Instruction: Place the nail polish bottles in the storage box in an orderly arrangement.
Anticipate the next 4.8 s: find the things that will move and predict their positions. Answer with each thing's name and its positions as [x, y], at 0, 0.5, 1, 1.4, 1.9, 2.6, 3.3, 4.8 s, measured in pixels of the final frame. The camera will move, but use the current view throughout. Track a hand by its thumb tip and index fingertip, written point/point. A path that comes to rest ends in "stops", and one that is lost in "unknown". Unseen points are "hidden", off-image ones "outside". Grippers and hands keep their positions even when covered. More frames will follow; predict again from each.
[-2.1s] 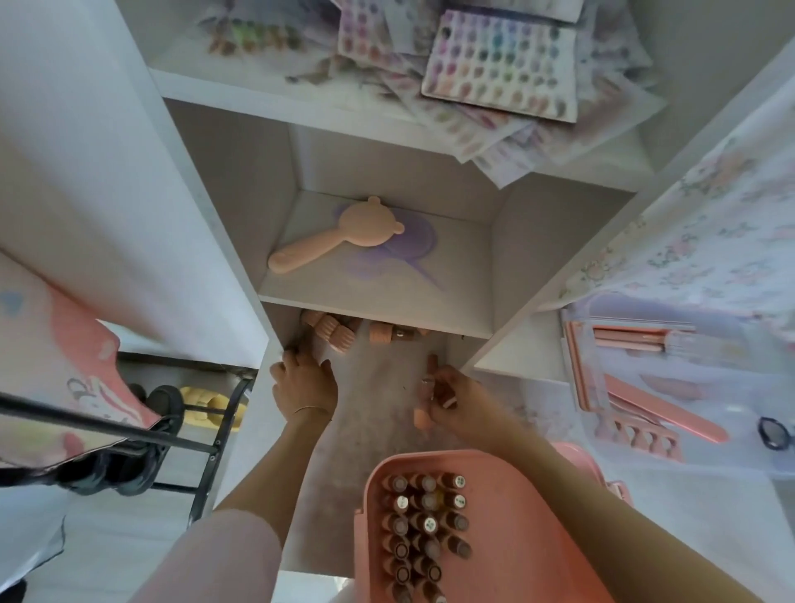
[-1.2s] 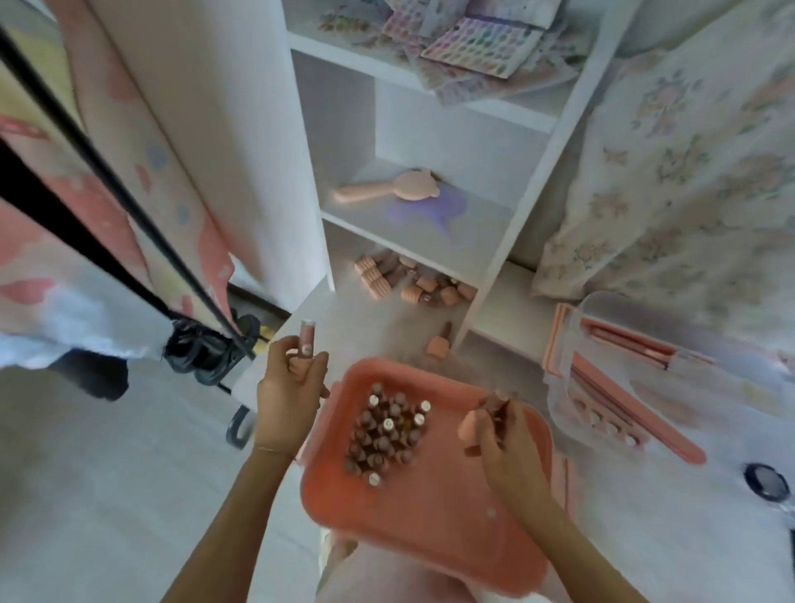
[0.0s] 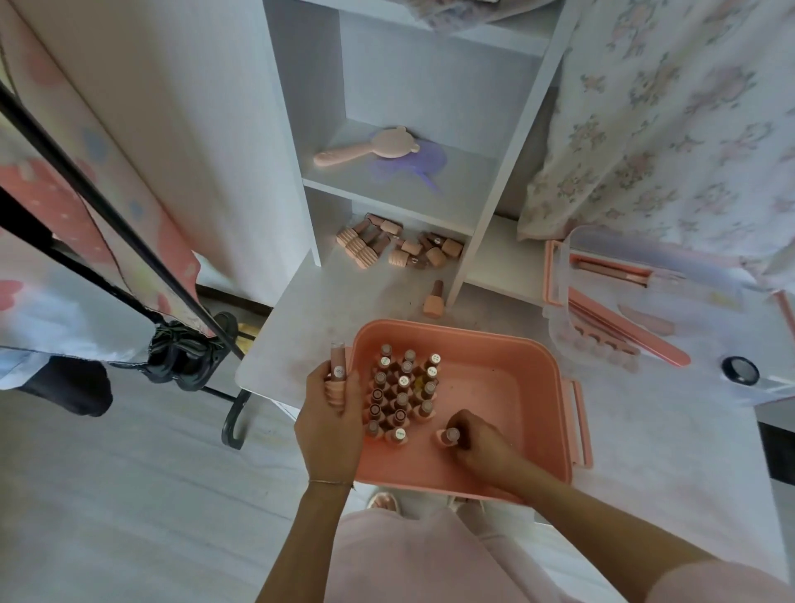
peach nail polish bottle: [448, 436] [427, 431] [426, 425] stops
ribbed peach nail polish bottle: [337, 379] [340, 378] [341, 378] [342, 380] [343, 380] [355, 375] [355, 376] [442, 446]
left hand: [351, 369]/[337, 363] [354, 370]/[341, 366] [357, 371]/[343, 365] [357, 372]/[343, 368] [360, 372]/[348, 366] [368, 371]/[357, 357] [367, 375]/[356, 358] [346, 377]/[339, 354]
right hand: [454, 442]/[449, 428] [434, 437]/[432, 427] [431, 431]/[436, 425] [428, 430]/[435, 425] [433, 434]/[440, 423] [431, 401]/[422, 392] [428, 402]/[414, 390] [441, 446]/[435, 435]

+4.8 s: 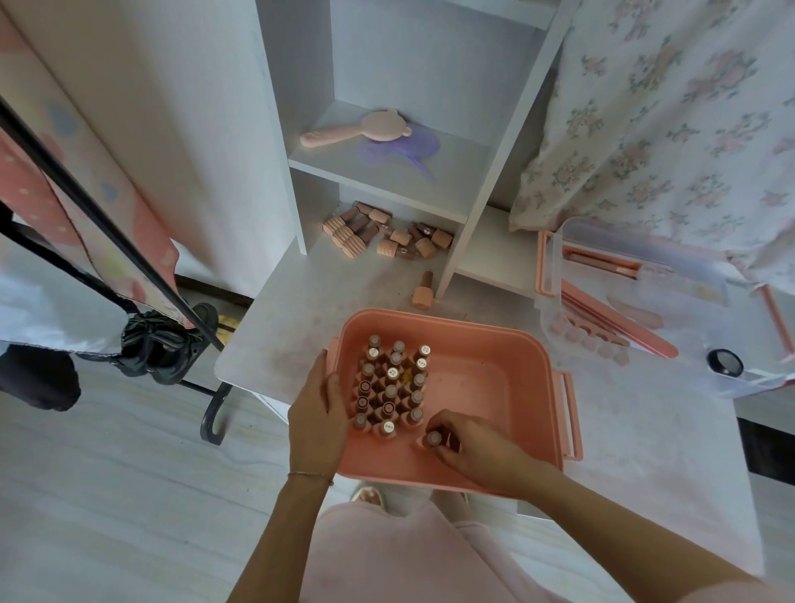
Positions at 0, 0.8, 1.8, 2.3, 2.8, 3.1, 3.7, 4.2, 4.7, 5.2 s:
ribbed peach nail polish bottle: [431, 439] [414, 439] [411, 439] stops
left hand: [333, 369]/[326, 344] [333, 369]/[324, 346] [332, 369]/[333, 352] [332, 370]/[334, 353] [331, 370]/[335, 354] [332, 371]/[334, 353] [333, 371]/[335, 357] [332, 370]/[335, 357] [334, 365]/[336, 354] [324, 262]/[323, 254]
right hand: [431, 439]/[424, 428] [421, 447]/[422, 442] [413, 444]/[406, 445] [418, 437]/[408, 441] [407, 455]/[434, 456] [406, 444]/[425, 444] [446, 411]/[435, 396] [433, 415]/[424, 388] [461, 380]/[445, 360] [425, 276]/[421, 281]

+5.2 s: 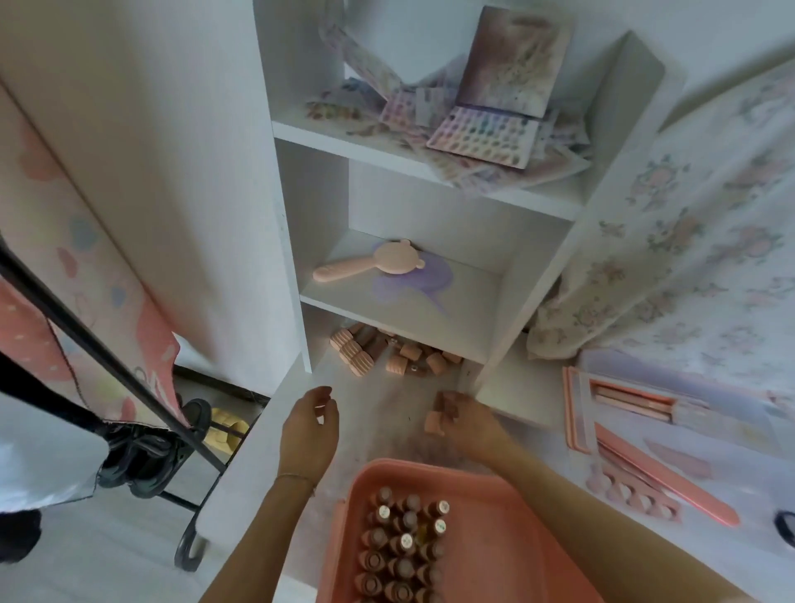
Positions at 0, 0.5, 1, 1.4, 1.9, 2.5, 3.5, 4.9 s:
peach nail polish bottle: [436, 418] [411, 407] [407, 406] [436, 396] [500, 533] [477, 517] [462, 512] [463, 516]
ribbed peach nail polish bottle: [365, 359] [366, 357] [369, 376] [334, 403] [361, 433] [365, 454] [372, 458] [412, 487]
left hand: [331, 398]/[330, 384] [365, 375]/[358, 347] [365, 386]/[356, 370] [336, 414]/[334, 402] [378, 444]/[367, 427] [378, 464]/[367, 444] [386, 466]/[377, 450] [417, 502]/[427, 469]
right hand: [441, 410]/[435, 413] [406, 406]/[414, 392] [400, 403]/[410, 405] [434, 412]/[428, 391] [488, 530]/[493, 532] [472, 527]/[472, 509] [466, 527]/[456, 502] [435, 466]/[431, 437]

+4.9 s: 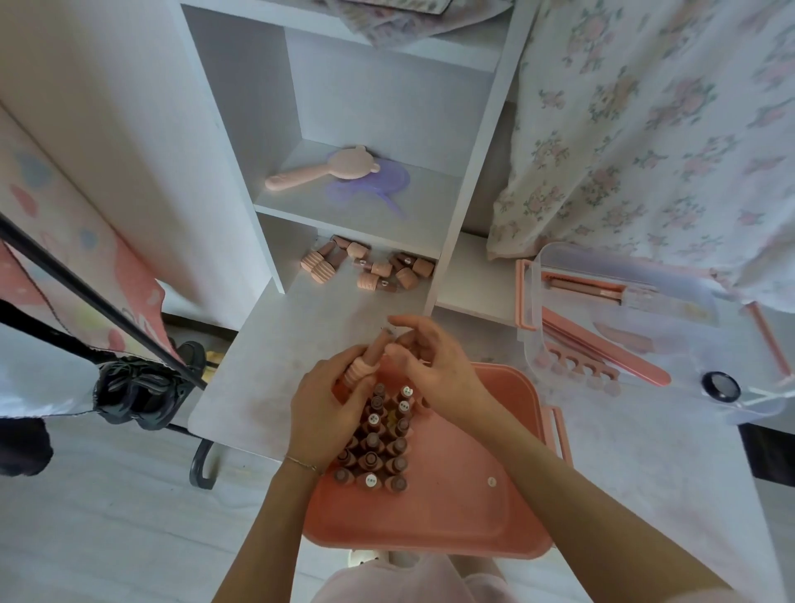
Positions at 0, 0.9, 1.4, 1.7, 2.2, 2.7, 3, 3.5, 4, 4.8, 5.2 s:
ribbed peach nail polish bottle: [366, 363] [463, 416] [440, 436] [441, 436] [432, 415] stops
peach nail polish bottle: [370, 282] [370, 282] [370, 282] [370, 282] [370, 282] [370, 282] [370, 282] [370, 282] [370, 282] [353, 310] [381, 301]
left hand: [373, 377]/[377, 345] [350, 353]/[336, 333] [343, 348]/[344, 346] [344, 346]/[347, 348] [344, 345]/[346, 347] [344, 346]/[345, 347] [345, 345]/[346, 346] [343, 352]/[345, 345] [310, 329]/[311, 316] [324, 315]/[320, 291] [338, 290]/[333, 264]
right hand: [386, 343]/[382, 319] [459, 415]/[464, 410] [436, 439]/[437, 425] [436, 444]/[441, 429] [428, 426]/[437, 418] [423, 424]/[434, 417] [423, 425]/[432, 418] [457, 413]/[452, 403] [371, 312]/[366, 288] [348, 308]/[347, 301] [376, 297]/[372, 283]

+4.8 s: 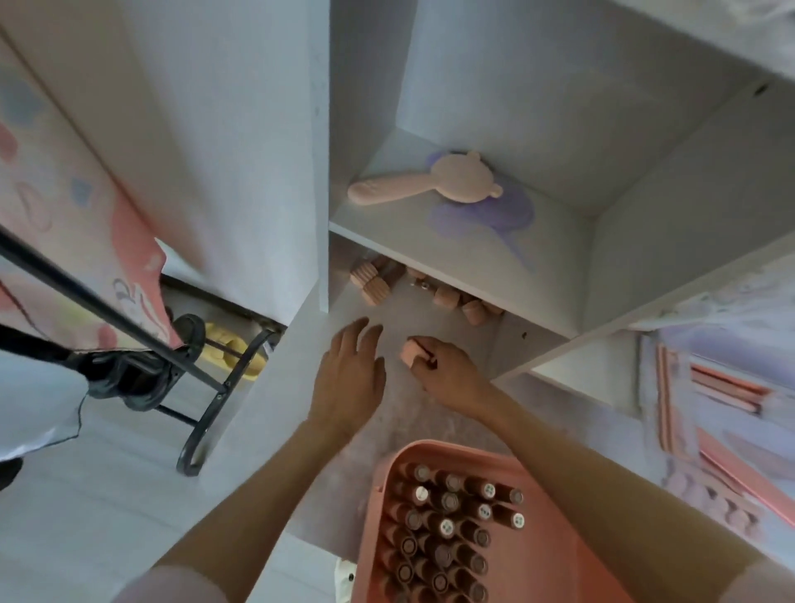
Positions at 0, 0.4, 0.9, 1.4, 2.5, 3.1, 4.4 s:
peach nail polish bottle: [416, 354] [467, 364] [504, 419] [626, 592] [506, 536] stops
ribbed peach nail polish bottle: [379, 287] [389, 300] [353, 371] [393, 492] [395, 491] [413, 506] outside
left hand: [381, 357]/[377, 323] [393, 319]/[390, 285] [361, 372]/[364, 366] [407, 472]/[423, 476] [410, 475]/[412, 468] [432, 490]/[436, 470] [388, 498]/[375, 453]
right hand: [412, 354]/[407, 339] [463, 361]/[455, 336] [504, 435]/[499, 411] [604, 584]/[609, 589] [492, 538]/[506, 532] [527, 550]/[533, 534] outside/[513, 564]

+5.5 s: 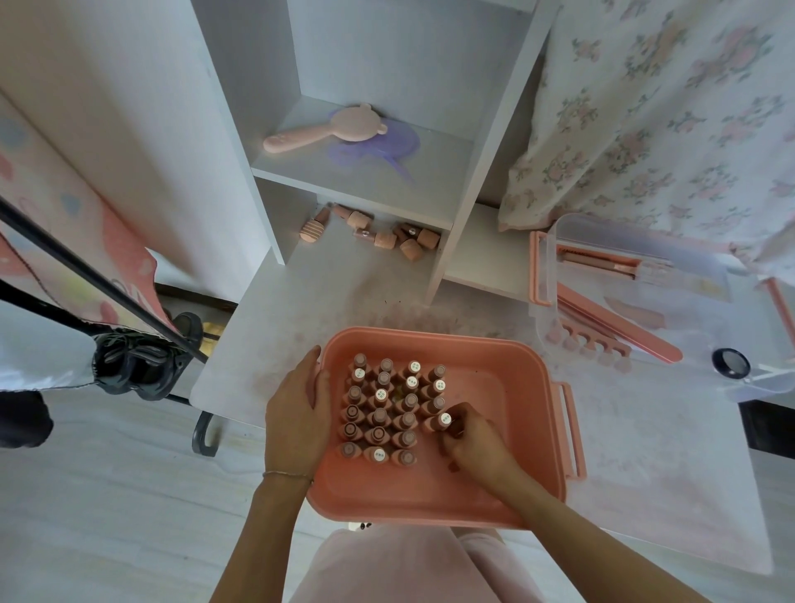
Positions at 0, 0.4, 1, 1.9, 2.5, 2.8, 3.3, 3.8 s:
peach nail polish bottle: [381, 239] [381, 239] [381, 239] [381, 239] [381, 239] [381, 239] [367, 247] [312, 304]
peach nail polish bottle: [409, 247] [409, 247] [409, 247] [409, 247] [409, 247] [409, 247] [383, 272] [356, 297]
left hand: [323, 368]/[316, 343] [324, 368]/[317, 343] [323, 367]/[328, 349] [324, 366]/[327, 348] [313, 311]/[309, 298] [312, 323]/[288, 295] [315, 330]/[288, 297] [322, 295]/[290, 285]
right hand: [443, 432]/[441, 423] [439, 432]/[440, 422] [436, 432]/[443, 421] [447, 435]/[450, 415] [403, 302]/[391, 286] [370, 271]/[374, 240] [377, 260]/[376, 241] [358, 301]/[361, 294]

